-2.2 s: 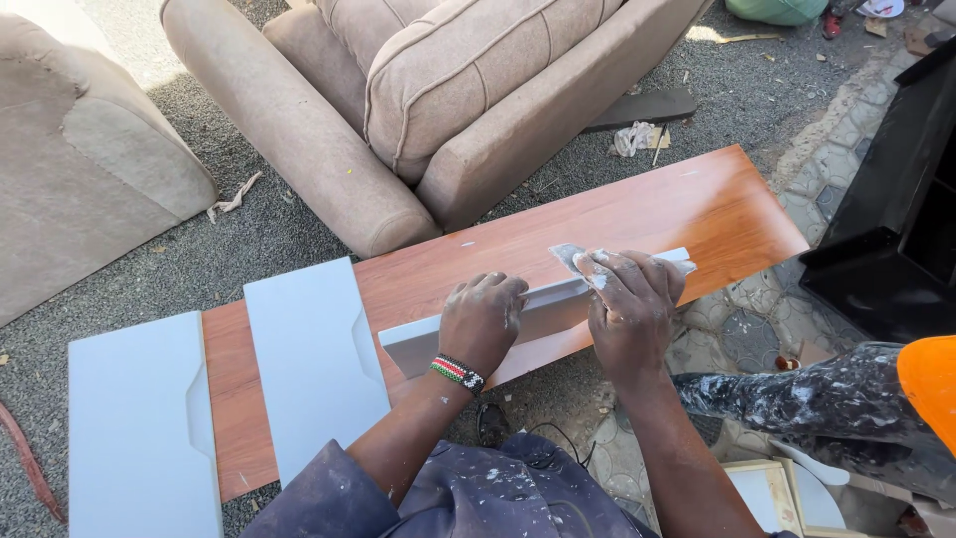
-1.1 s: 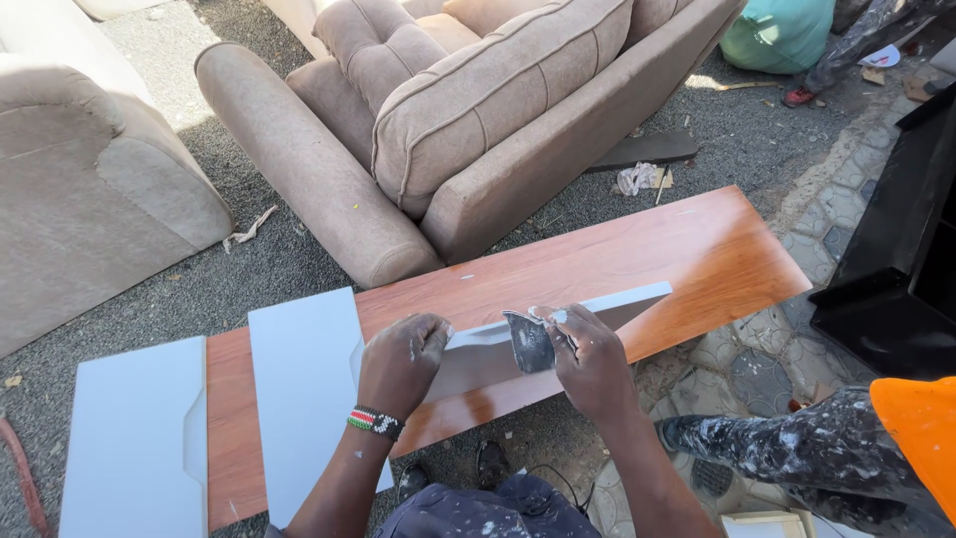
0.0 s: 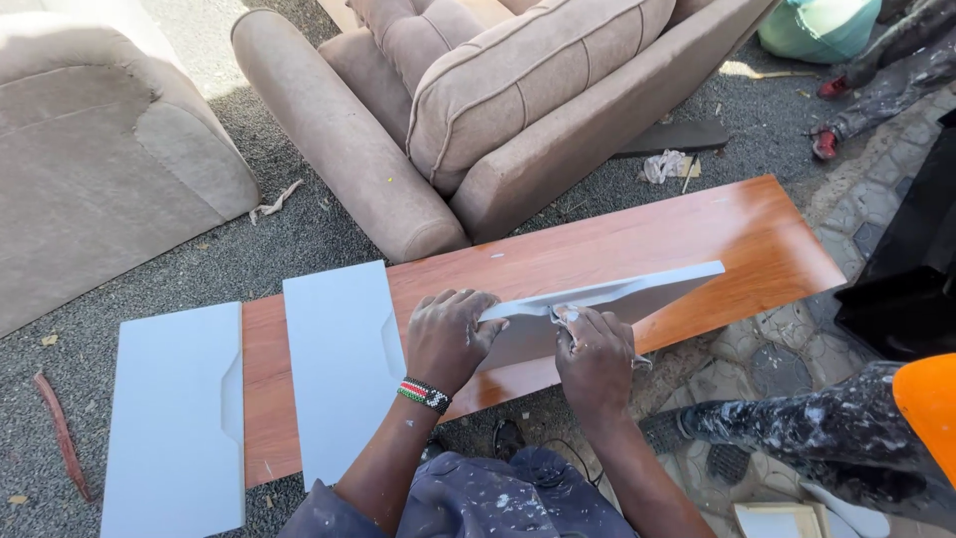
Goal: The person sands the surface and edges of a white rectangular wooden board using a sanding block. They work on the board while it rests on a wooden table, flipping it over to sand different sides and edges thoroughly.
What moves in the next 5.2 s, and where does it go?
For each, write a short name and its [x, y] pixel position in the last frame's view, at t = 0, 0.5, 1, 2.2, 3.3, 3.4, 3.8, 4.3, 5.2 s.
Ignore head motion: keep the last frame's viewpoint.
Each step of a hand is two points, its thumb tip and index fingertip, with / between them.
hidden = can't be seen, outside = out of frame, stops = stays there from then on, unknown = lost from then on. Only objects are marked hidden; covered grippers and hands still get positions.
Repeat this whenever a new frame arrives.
large white board with handle notch: [544, 326] [560, 314] [525, 328] [552, 326] [572, 325] [579, 326] [582, 332] [571, 327] [561, 327]
dark worn sandpaper pad: [575, 323] [525, 335] [541, 327] [584, 314] [568, 305] [587, 298] [635, 278] [629, 282] [618, 270]
left hand: [502, 325]/[494, 306] [502, 325]/[493, 307] [504, 328]/[496, 307] [505, 304]/[503, 298] [546, 310]/[523, 307] [538, 313]/[510, 308] [558, 300]/[534, 302] [495, 289]/[487, 315] [435, 307]/[420, 304]
right hand: [562, 328]/[561, 315] [520, 337]/[507, 324] [540, 330]/[528, 317] [582, 304]/[586, 297] [593, 308]/[576, 315] [603, 303]/[591, 311] [663, 269]/[653, 255] [616, 293]/[624, 271] [629, 262]/[628, 255]

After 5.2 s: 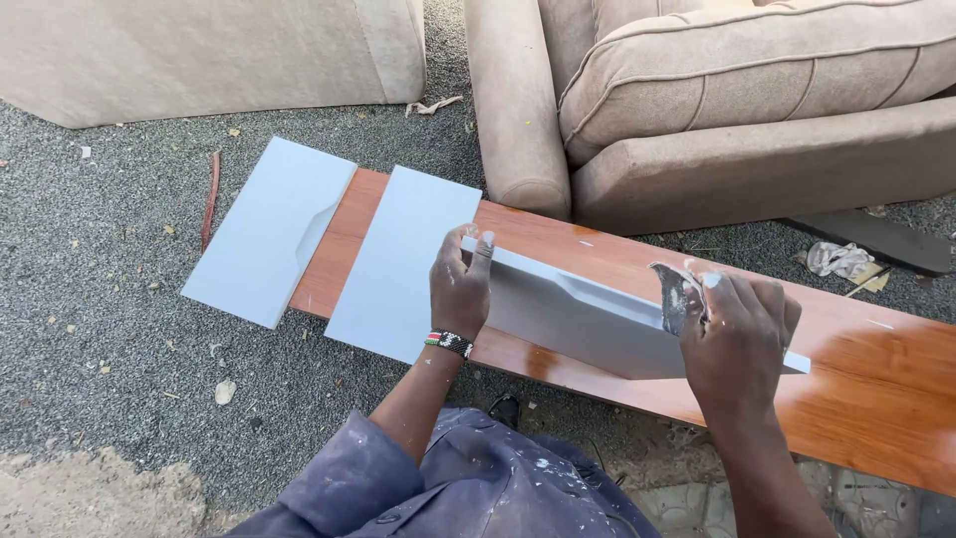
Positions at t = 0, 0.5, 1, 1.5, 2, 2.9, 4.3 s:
large white board with handle notch: [590, 321] [574, 311] [634, 329] [630, 331] [626, 341] [614, 317] [567, 349]
dark worn sandpaper pad: [681, 299] [641, 301] [593, 271] [885, 402] [771, 370] [827, 309] [576, 364]
left hand: [485, 234]/[476, 228] [452, 237]/[479, 226] [496, 250]/[481, 219] [608, 300]/[607, 290] [622, 317]/[619, 308] [497, 235]/[474, 214] [468, 281]/[459, 290]
right hand: [698, 297]/[701, 290] [611, 323]/[601, 267] [552, 312]/[534, 261] [789, 417]/[807, 362] [674, 348]/[651, 330] [852, 317]/[874, 292] [622, 311]/[641, 324]

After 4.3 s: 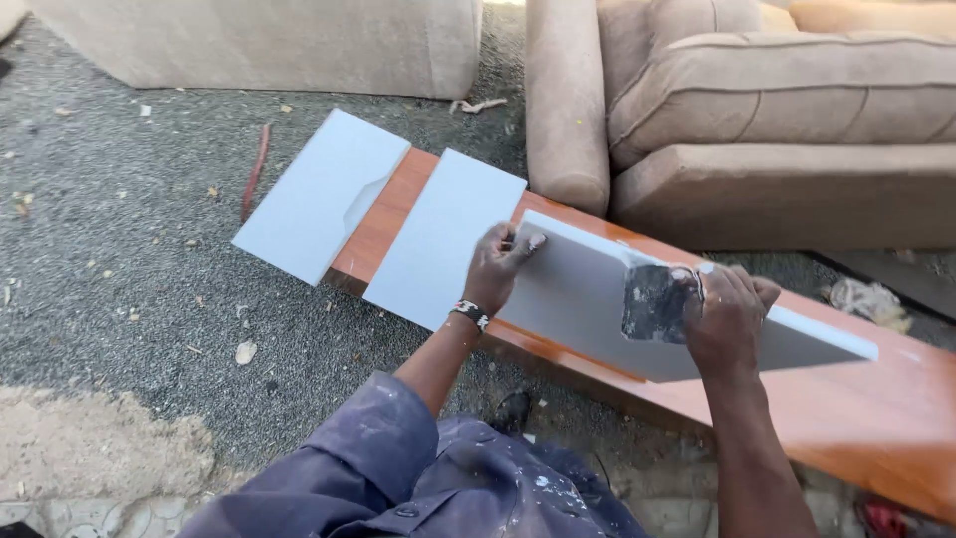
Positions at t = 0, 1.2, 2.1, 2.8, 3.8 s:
large white board with handle notch: [627, 311] [614, 307] [605, 316] stops
dark worn sandpaper pad: [659, 303] [647, 241] [616, 248] [534, 277] [534, 277]
small white board with handle notch: [442, 239] [442, 239] [442, 239] [451, 250] [473, 332]
left hand: [538, 236]/[525, 247] [543, 254]/[534, 287] [533, 297]/[519, 293] [388, 292]/[352, 299] [389, 330]/[430, 289]
right hand: [686, 279]/[701, 296] [641, 230]/[640, 240] [624, 248]/[627, 256] [494, 335]/[504, 336] [462, 420]/[482, 403]

